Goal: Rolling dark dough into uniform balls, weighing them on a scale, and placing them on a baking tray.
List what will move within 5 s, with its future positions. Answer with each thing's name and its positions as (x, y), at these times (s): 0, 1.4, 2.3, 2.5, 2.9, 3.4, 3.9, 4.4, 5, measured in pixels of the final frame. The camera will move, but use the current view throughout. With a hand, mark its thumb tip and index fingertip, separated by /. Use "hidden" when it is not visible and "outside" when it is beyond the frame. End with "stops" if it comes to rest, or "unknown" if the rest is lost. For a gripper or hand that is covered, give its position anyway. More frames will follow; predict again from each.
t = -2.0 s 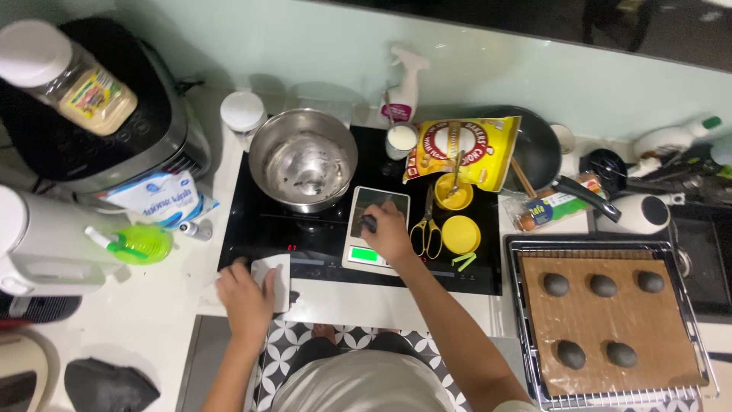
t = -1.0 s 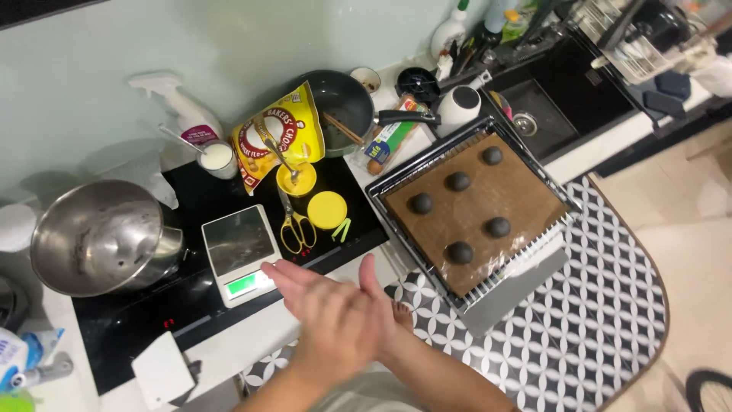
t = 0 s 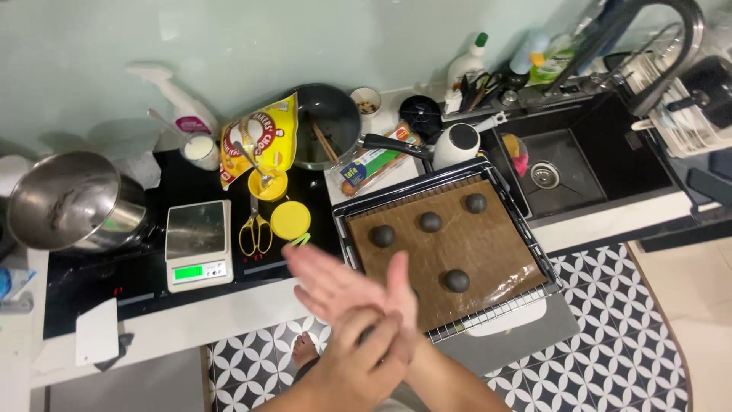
dark dough ball: (366, 335) (293, 342) (288, 354) (289, 357) (293, 363) (296, 363) (299, 363) (302, 362) (306, 361)
left hand: (392, 352)/(389, 339) (326, 346)/(321, 328) (325, 366)/(320, 353) (330, 369)/(322, 364) (323, 361)/(321, 354) (336, 349)/(325, 341) (333, 369)/(329, 361) (338, 384)/(324, 376) (334, 354)/(321, 347)
right hand: (410, 249)/(302, 247) (355, 272)/(242, 276) (353, 267)/(238, 269) (345, 262)/(224, 270) (360, 264)/(245, 265) (351, 276)/(237, 276) (365, 279)/(252, 279) (349, 281)/(234, 284) (346, 280)/(236, 282)

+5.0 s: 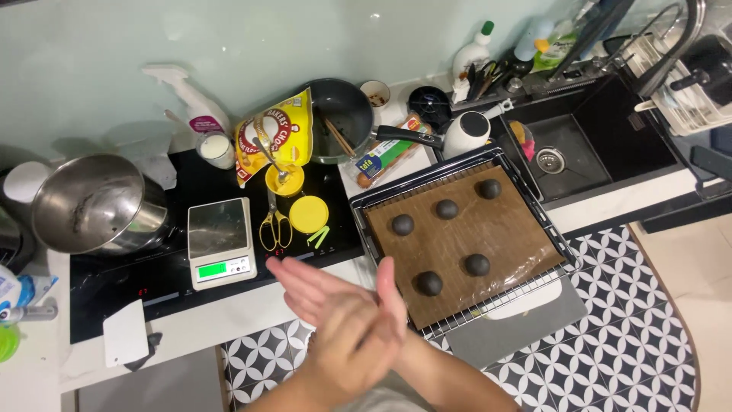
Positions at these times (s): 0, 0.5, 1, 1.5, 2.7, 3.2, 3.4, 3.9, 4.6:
dark dough ball: (361, 335) (349, 322) hidden hidden hidden hidden (364, 330) (357, 341) (354, 311)
left hand: (385, 329)/(374, 322) (383, 329)/(376, 311) (396, 339)/(392, 324) (398, 328)/(386, 312) (420, 335)/(373, 235) (394, 349)/(394, 335) (384, 339)/(381, 319) (384, 347)/(385, 333) (384, 324)/(377, 302)
right hand: (397, 255)/(287, 264) (405, 253)/(293, 264) (425, 244)/(314, 251) (410, 245)/(299, 252) (383, 255)/(318, 240) (405, 240)/(293, 260) (396, 259)/(286, 270) (412, 254)/(305, 258) (395, 246)/(292, 260)

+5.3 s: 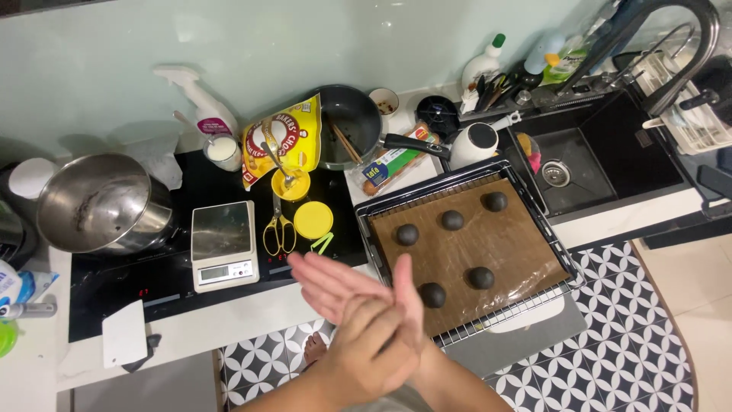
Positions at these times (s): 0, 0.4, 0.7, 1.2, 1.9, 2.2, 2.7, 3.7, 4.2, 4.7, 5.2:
dark dough ball: (385, 340) (380, 327) (371, 310) (374, 316) (378, 324) (371, 323) (379, 334) (363, 335) (376, 332) (363, 313) (378, 338)
left hand: (409, 338)/(399, 326) (408, 331)/(401, 321) (403, 326)/(396, 313) (400, 311)/(390, 299) (396, 327)/(392, 309) (398, 331)/(391, 317) (402, 340)/(390, 324) (394, 345)/(386, 329) (398, 348)/(388, 329) (390, 327)/(385, 310) (406, 349)/(399, 329)
right hand: (414, 251)/(310, 256) (427, 241)/(321, 245) (429, 232)/(324, 236) (414, 226)/(310, 235) (416, 237)/(313, 246) (423, 243)/(317, 250) (408, 250)/(300, 261) (415, 254)/(310, 259) (402, 256)/(297, 266) (408, 256)/(306, 264) (426, 251)/(318, 260)

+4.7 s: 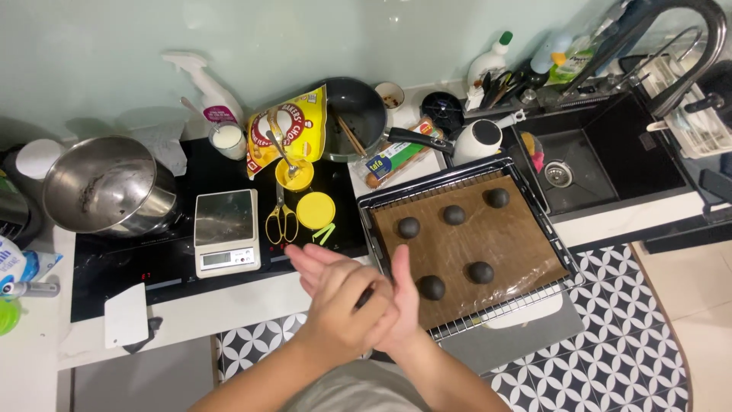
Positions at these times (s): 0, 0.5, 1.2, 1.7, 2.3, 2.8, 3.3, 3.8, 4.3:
dark dough ball: (365, 298) (378, 322) (367, 295) (402, 315) (542, 255) (539, 249) (533, 253) (525, 253) (525, 253)
left hand: (391, 310)/(387, 293) (406, 332)/(400, 312) (351, 319)/(332, 275) (421, 342)/(404, 288) (556, 262)/(555, 243) (500, 258)/(492, 236) (506, 272)/(498, 253) (417, 299)/(395, 298) (412, 299)/(394, 305)
right hand: (412, 242)/(310, 247) (429, 237)/(322, 243) (402, 228)/(313, 240) (452, 268)/(385, 249) (580, 258)/(571, 249) (563, 260)/(559, 233) (540, 265)/(535, 236) (559, 257)/(571, 237) (556, 249)/(564, 251)

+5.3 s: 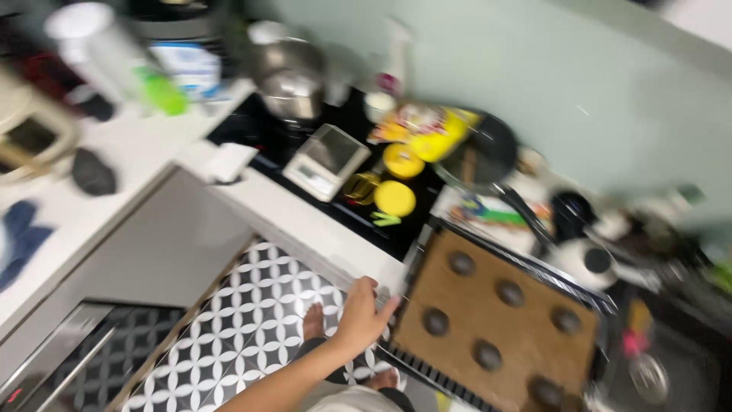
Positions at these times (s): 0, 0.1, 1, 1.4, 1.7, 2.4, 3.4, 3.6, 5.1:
green spray bottle: (164, 92) (164, 92) (161, 92) (250, 169) (309, 269) (388, 260) (434, 274) (420, 287) (493, 314)
left hand: (391, 297)/(370, 286) (356, 283)/(339, 275) (156, 75)/(147, 69) (226, 162)/(254, 145) (312, 269)/(350, 252) (425, 262)/(435, 260) (474, 307)/(479, 301) (474, 299)/(473, 288) (547, 315)/(542, 316)
right hand: (565, 375)/(579, 389) (530, 329)/(545, 337) (330, 269)/(342, 262) (251, 212)/(298, 193) (346, 273)/(313, 256) outside outside outside unknown

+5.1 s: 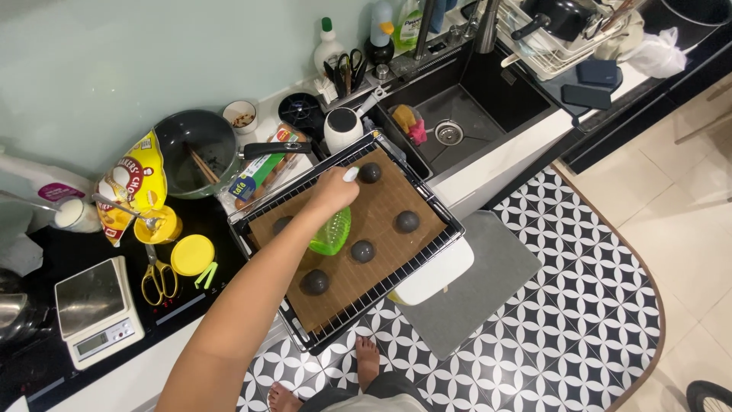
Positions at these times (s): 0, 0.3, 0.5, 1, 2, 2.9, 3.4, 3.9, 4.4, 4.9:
green spray bottle: (332, 228) (342, 267) (350, 275) (376, 313) (366, 356) (317, 319) (348, 285) (191, 306) (167, 291) (167, 291)
left hand: (350, 187)/(351, 190) (376, 233)/(380, 235) (380, 240)/(383, 236) (396, 266)/(390, 258) (379, 295)/(371, 295) (347, 260)/(338, 263) (368, 224)/(359, 234) (178, 267)/(167, 274) (193, 309)/(150, 320) (293, 308)/(286, 319)

